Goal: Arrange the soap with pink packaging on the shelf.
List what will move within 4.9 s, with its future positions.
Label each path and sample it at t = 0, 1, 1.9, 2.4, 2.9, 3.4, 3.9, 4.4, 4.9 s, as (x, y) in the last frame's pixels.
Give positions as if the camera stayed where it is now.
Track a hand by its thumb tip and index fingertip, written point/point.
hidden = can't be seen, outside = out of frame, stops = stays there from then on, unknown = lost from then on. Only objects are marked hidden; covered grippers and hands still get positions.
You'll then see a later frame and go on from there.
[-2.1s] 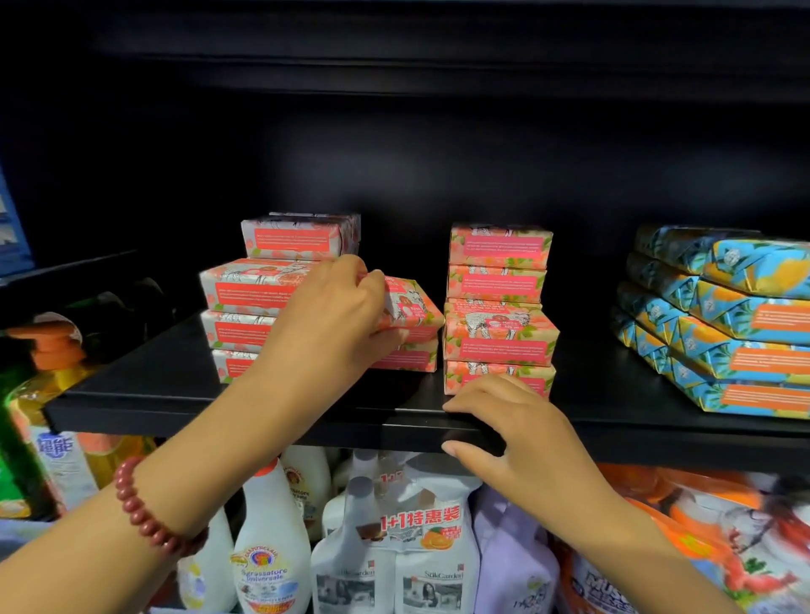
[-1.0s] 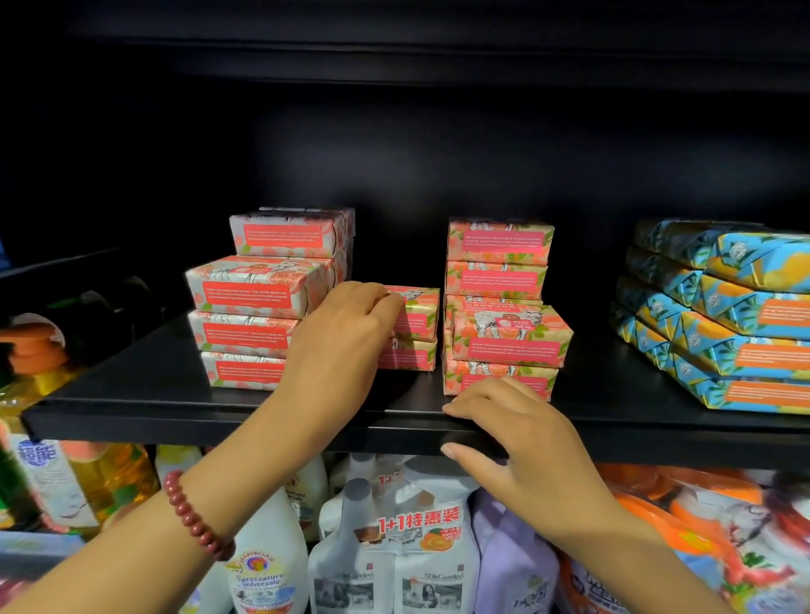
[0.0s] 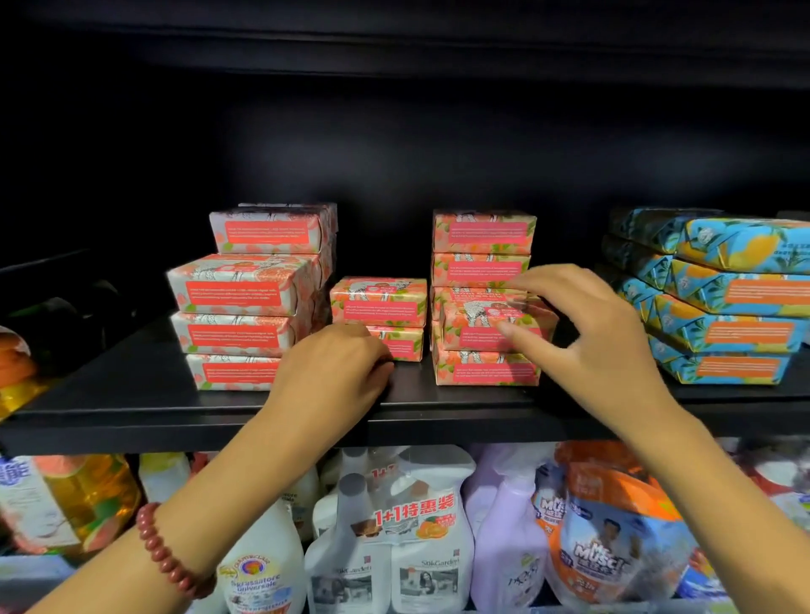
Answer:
pink floral wrapped soap bar: (497, 325) (448, 335) (434, 340) (414, 340) (375, 256) (386, 267) (383, 274) (386, 269) (368, 265)
left hand: (397, 349)/(393, 348) (443, 344)/(432, 333) (438, 374)/(419, 281) (433, 399)/(422, 280) (401, 301)/(363, 251) (393, 290)/(364, 224) (372, 270)/(375, 257) (341, 271)/(359, 265) (419, 405)/(407, 394)
right hand: (493, 325)/(504, 287) (449, 374)/(467, 266) (450, 358)/(469, 252) (464, 340)/(457, 303) (448, 368)/(460, 314) (420, 425)/(416, 390) (419, 429)/(419, 394) (422, 431)/(421, 397) (476, 345)/(481, 313)

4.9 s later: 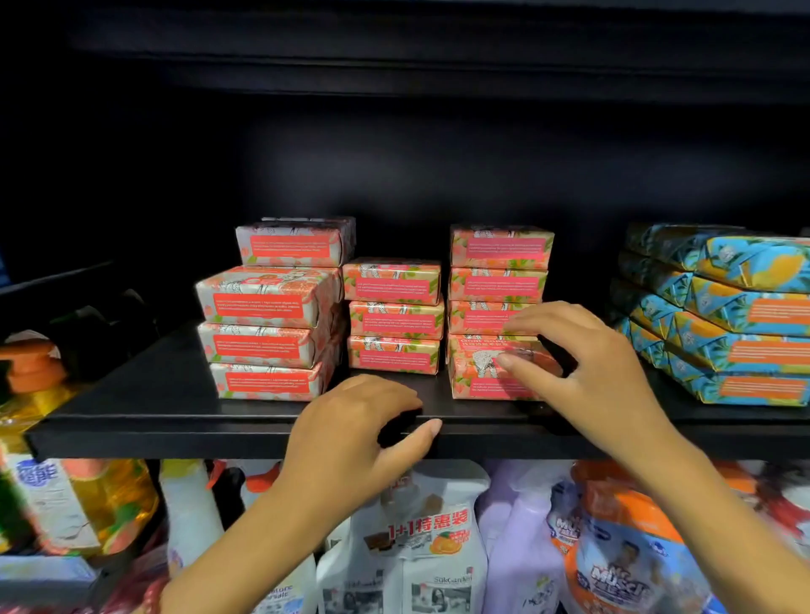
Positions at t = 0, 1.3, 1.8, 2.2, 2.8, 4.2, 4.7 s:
pink floral wrapped soap bar: (504, 368) (468, 353) (459, 360) (452, 359) (439, 375) (407, 242) (397, 247)
left hand: (438, 419)/(424, 407) (457, 388)/(441, 334) (452, 409)/(438, 306) (447, 382)/(433, 297) (447, 426)/(434, 325) (408, 254)/(408, 201) (399, 249)/(395, 218)
right hand: (494, 359)/(499, 327) (479, 380)/(492, 314) (474, 411)/(483, 300) (455, 383)/(471, 308) (460, 386)/(473, 332) (430, 445)/(430, 394) (430, 444)/(427, 390)

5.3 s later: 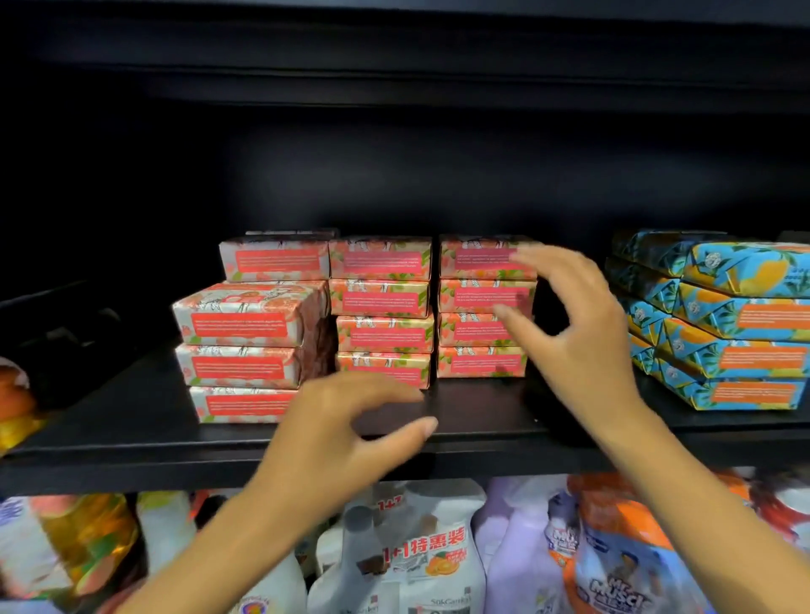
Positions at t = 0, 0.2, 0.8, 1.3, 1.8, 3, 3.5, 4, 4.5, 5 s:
pink floral wrapped soap bar: (490, 258) (491, 257) (495, 338) (474, 385) (460, 419) (403, 407) (405, 406) (388, 394) stops
left hand: (438, 426)/(429, 398) (438, 442)/(430, 437) (426, 333)/(450, 354) (451, 400)/(443, 351) (447, 468)/(434, 367) (405, 441)/(375, 358) (420, 429)/(413, 386) (374, 425)/(388, 392) (404, 414)/(394, 378) (456, 467)/(435, 444)
right hand: (492, 306)/(508, 256) (483, 295)/(500, 234) (526, 358)/(521, 322) (485, 401)/(489, 311) (472, 441)/(464, 359) (467, 430)/(470, 354) (464, 460)/(460, 414) (464, 458)/(460, 415) (481, 407)/(482, 380) (487, 323)/(496, 275)

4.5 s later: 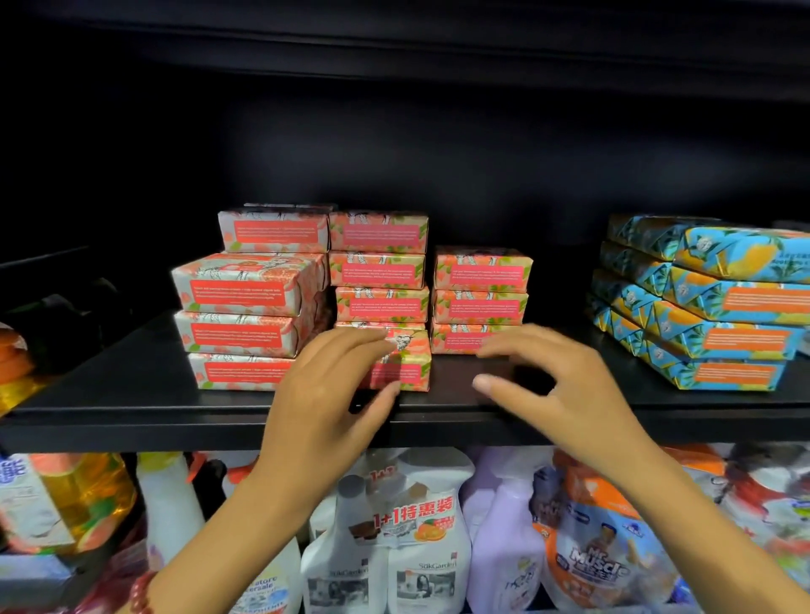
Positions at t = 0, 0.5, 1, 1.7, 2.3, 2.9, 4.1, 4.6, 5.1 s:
pink floral wrapped soap bar: (482, 270) (483, 274) (482, 318) (457, 348) (433, 352) (418, 365) (385, 321) stops
left hand: (397, 384)/(389, 350) (446, 434)/(427, 414) (402, 305)/(425, 335) (425, 377)/(407, 320) (429, 407)/(408, 302) (412, 402)/(402, 326) (356, 343)/(381, 317) (423, 376)/(408, 363) (446, 416)/(419, 417)
right hand: (472, 378)/(474, 354) (482, 301)/(492, 254) (514, 339)/(506, 306) (453, 374)/(470, 307) (433, 385)/(473, 260) (458, 376)/(449, 339) (452, 430)/(453, 395) (476, 373)/(477, 341) (480, 340)/(483, 283)

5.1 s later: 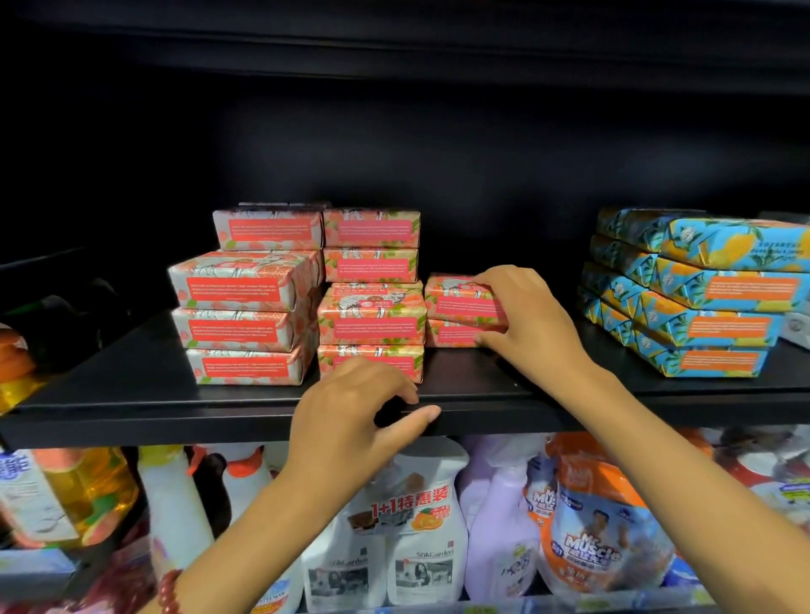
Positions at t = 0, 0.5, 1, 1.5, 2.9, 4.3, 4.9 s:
pink floral wrapped soap bar: (470, 300) (501, 311) (440, 331) (432, 367) (387, 308) (370, 281) (370, 281)
pink floral wrapped soap bar: (462, 334) (462, 334) (462, 334) (462, 334) (462, 334) (466, 325) (485, 357)
left hand: (437, 406)/(412, 408) (425, 329)/(426, 346) (413, 344)/(416, 325) (402, 360)/(413, 329) (411, 354)/(365, 260) (432, 404)/(420, 393) (433, 409)/(418, 405)
right hand: (473, 333)/(475, 278) (532, 327)/(529, 285) (466, 374)/(490, 270) (455, 374)/(466, 324) (471, 348)/(477, 285) (468, 341)/(466, 296) (466, 388)/(472, 321)

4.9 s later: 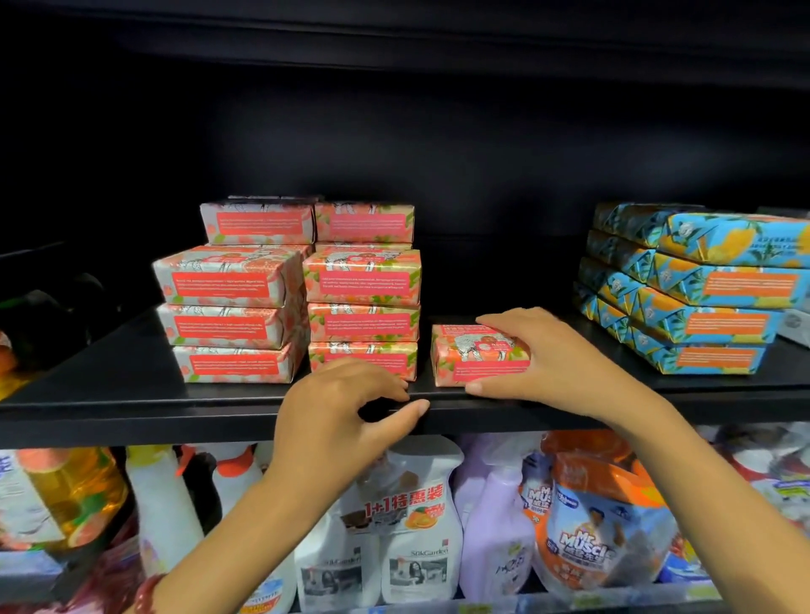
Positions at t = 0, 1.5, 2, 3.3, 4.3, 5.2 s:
pink floral wrapped soap bar: (363, 277) (363, 277) (363, 277) (363, 277) (359, 274) (509, 287)
pink floral wrapped soap bar: (480, 354) (477, 358) (480, 366) (466, 335) hidden (457, 324)
left hand: (427, 407)/(411, 403) (470, 394)/(450, 300) (462, 415)/(447, 345) (414, 418)/(408, 403) (393, 421)/(382, 404) (396, 317)/(376, 258)
right hand: (461, 385)/(467, 317) (492, 375)/(492, 285) (503, 374)/(508, 342) (479, 346)/(477, 322) (343, 301)/(358, 247) (494, 310)/(509, 262)

